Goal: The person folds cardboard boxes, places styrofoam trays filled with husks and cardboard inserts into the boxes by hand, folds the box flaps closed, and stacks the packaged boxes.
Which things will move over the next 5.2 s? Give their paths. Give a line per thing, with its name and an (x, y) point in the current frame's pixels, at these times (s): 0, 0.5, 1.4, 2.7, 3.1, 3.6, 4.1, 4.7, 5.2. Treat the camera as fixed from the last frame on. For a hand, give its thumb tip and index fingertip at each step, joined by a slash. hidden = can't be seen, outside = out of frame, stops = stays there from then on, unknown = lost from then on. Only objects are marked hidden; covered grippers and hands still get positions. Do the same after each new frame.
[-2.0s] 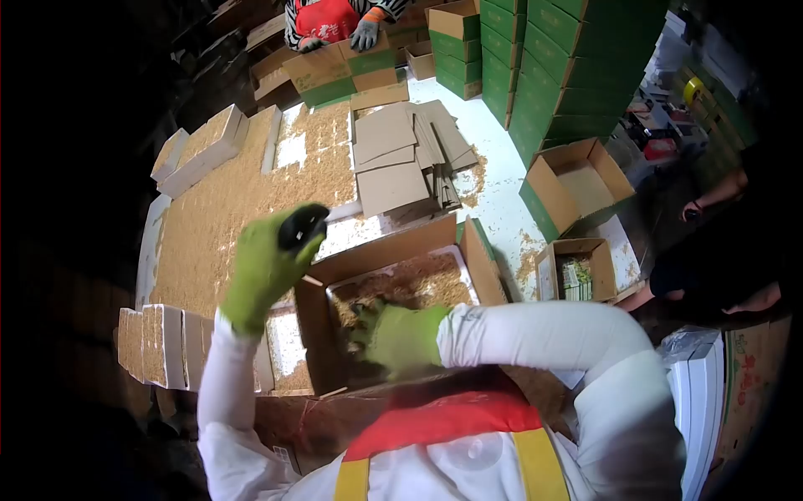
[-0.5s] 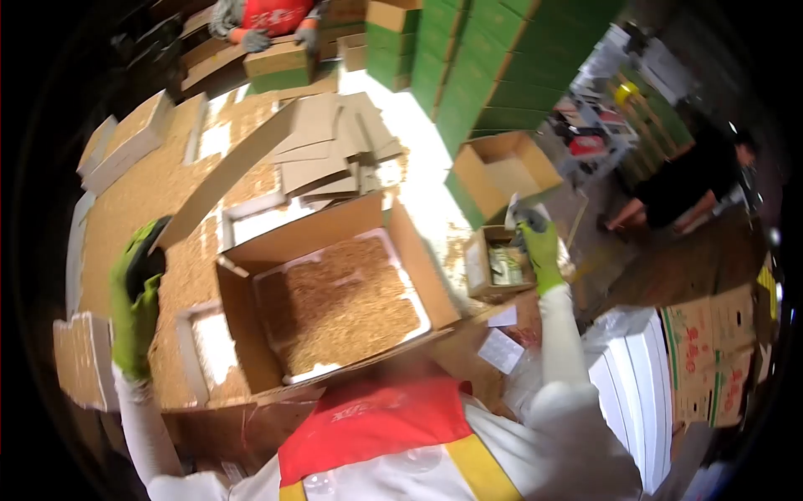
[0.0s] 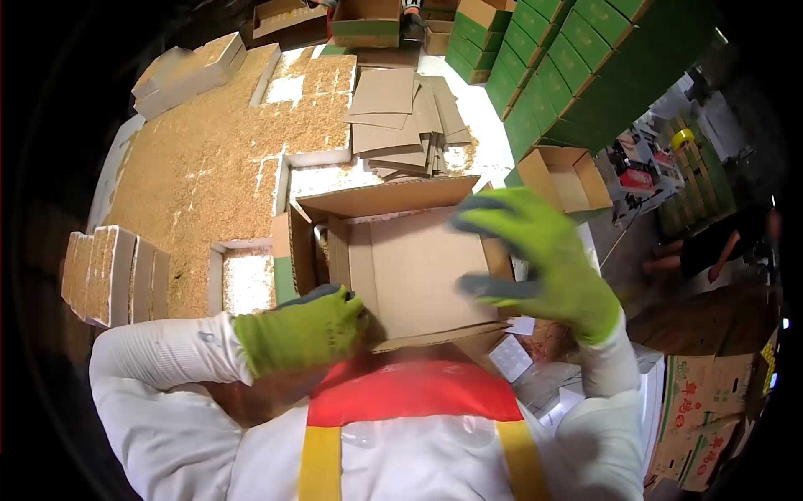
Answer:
green and brown cardboard box: (401, 269) (382, 253) (501, 145) (539, 177) (545, 172) stops
green and brown cardboard box: hidden hidden (393, 259) (393, 259) (393, 259) (396, 248) (449, 257) (385, 241) (370, 241)
cardboard insert sheet: (414, 273) (398, 256) (511, 133) (554, 183) (559, 174) stops
left hand: (340, 345)/(345, 332) (347, 290)/(348, 253) (465, 155)/(490, 164) (516, 164)/(501, 179) (356, 219)/(319, 181) (245, 302)/(249, 271) (401, 272)/(389, 205) (326, 270)/(344, 242) unknown
right hand: (473, 281)/(470, 223) (436, 281)/(442, 248) (562, 223)/(562, 208) (560, 233)/(562, 220) (632, 218)/(622, 210) (493, 290)/(520, 232) (392, 157)/(396, 148) (344, 121)/(345, 96) unknown

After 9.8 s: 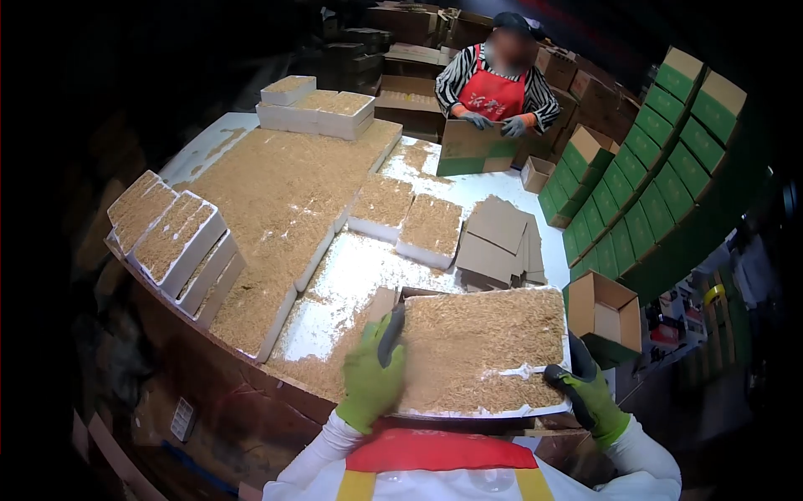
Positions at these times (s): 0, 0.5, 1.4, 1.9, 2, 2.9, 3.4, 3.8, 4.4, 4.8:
green and brown cardboard box: (474, 363) (454, 351) (443, 365) (443, 365) (443, 365) (456, 348) (551, 284) (610, 320) (604, 307) (616, 297)
styrofoam tray of husks: (483, 351) (442, 358) (449, 366) (449, 366) hidden hidden hidden hidden hidden hidden
cardboard insert sheet: hidden hidden (533, 249) (523, 296) (496, 335) (458, 355) (562, 293) (624, 313) stops
left hand: (393, 346)/(392, 308) (389, 346)/(391, 312) (509, 248)/(517, 246) (457, 289)/(474, 272) (415, 349)/(437, 339) (417, 360)/(399, 318) (498, 291)/(504, 293) (599, 302)/(586, 301) (600, 297)/(577, 287) (546, 310)/(531, 303)
right hand: (547, 369)/(553, 332) (457, 384)/(463, 343) (581, 398)/(589, 389) (540, 365)/(542, 341) (575, 356)/(581, 338) (487, 368)/(509, 337) (626, 321)/(623, 297) (592, 326)/(599, 304) (565, 331)/(573, 305) (563, 350)/(578, 324)

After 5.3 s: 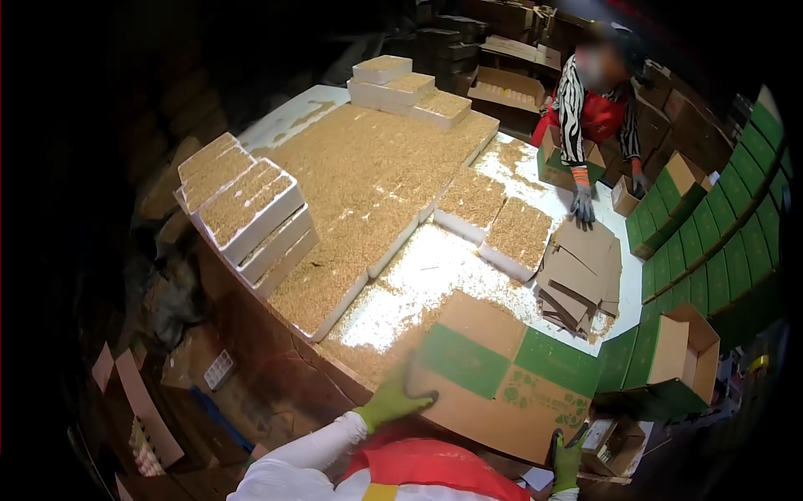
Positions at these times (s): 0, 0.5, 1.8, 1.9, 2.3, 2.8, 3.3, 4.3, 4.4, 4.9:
green and brown cardboard box: (502, 376) (502, 366) (548, 348) (555, 344) (541, 348) (537, 349) (512, 379) (525, 350) (521, 350) (527, 342)
styrofoam tray of husks: (517, 235) (517, 235) (517, 235) (517, 235) (517, 235) (517, 235) (517, 235) (512, 283) (515, 280) (579, 222)
left hand: (432, 397)/(414, 350) (507, 312)/(519, 282) (541, 338)/(550, 328) (549, 339)/(562, 323) (546, 323)/(504, 287) (516, 381)/(503, 325) (466, 348)/(452, 347) (482, 334)/(461, 316) (484, 334)/(461, 306) (477, 331)/(450, 306)
right hand: (560, 426)/(585, 413) (604, 368)/(611, 344) (583, 412)/(580, 374) (582, 381)/(584, 339) (605, 322)/(629, 300) (580, 422)/(594, 393) (595, 295)/(594, 279) (531, 251)/(532, 249) (538, 250)/(539, 242) (620, 233)/(604, 228)

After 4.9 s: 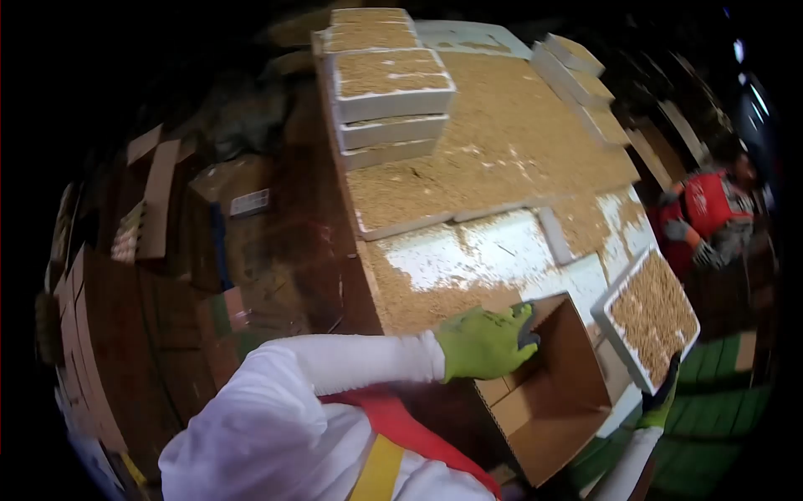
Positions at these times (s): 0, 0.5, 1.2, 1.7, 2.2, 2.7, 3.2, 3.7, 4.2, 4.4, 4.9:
green and brown cardboard box: (542, 382) (475, 415) (507, 391) (515, 373) (515, 373) (515, 373) (515, 373) (515, 373) (515, 373) (515, 373) (542, 384)
styrofoam tray of husks: (649, 319) (577, 389) (532, 385) (536, 387) (526, 390) (526, 390) (526, 390) hidden hidden hidden hidden
cardboard insert sheet: hidden hidden hidden hidden (623, 378) (620, 365) (660, 340) (578, 409) (534, 409) (562, 404) (540, 381)
left hand: (528, 345)/(520, 304) (521, 335)/(519, 303) (520, 325)/(510, 325) (560, 332)/(586, 283) (581, 386)/(614, 389) (593, 356)/(602, 373) (640, 300)/(650, 300) (543, 360)/(548, 357) (502, 368)/(535, 376) (551, 342)/(581, 321) (529, 338)/(524, 331)
right hand: (669, 358)/(661, 342) (618, 457)/(616, 434) (557, 441)/(567, 445) (504, 414)/(510, 381) outside outside outside (595, 478)/(621, 467) (535, 428)/(567, 398) (585, 460)/(608, 446) (560, 425)/(579, 420)

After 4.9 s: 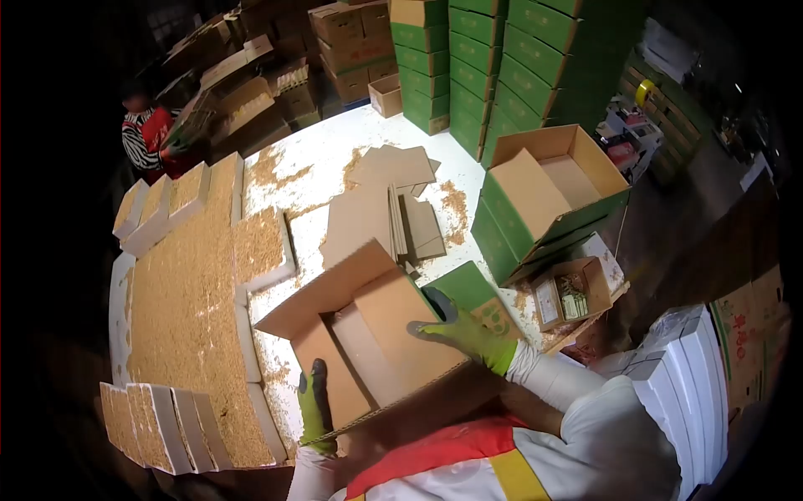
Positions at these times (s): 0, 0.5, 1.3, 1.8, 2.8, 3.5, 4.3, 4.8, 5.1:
green and brown cardboard box: (370, 344) (535, 171) (548, 162) (548, 162) (548, 162) (548, 162) hidden hidden hidden
green and brown cardboard box: (477, 307) (477, 307) (477, 307) (354, 384) (281, 378) (278, 380) (279, 337) (284, 393) (253, 375)
cardboard insert sheet: (364, 351) (559, 166) hidden hidden hidden hidden hidden hidden hidden
left hand: (321, 365)/(323, 358) (517, 169)/(510, 166) (333, 392)/(306, 384) (304, 456)/(274, 432) (307, 473)/(263, 444) (236, 421)/(241, 404) (278, 445)/(202, 422) (245, 418)/(249, 421) (249, 415)/(259, 419)
right hand: (414, 326)/(422, 284) (632, 188)/(625, 181) (522, 301)/(514, 288) (458, 355)/(468, 324) (232, 331)/(225, 305) (284, 409)/(272, 372) (310, 345)/(302, 317) (171, 332)/(160, 308) (146, 377)/(152, 376)

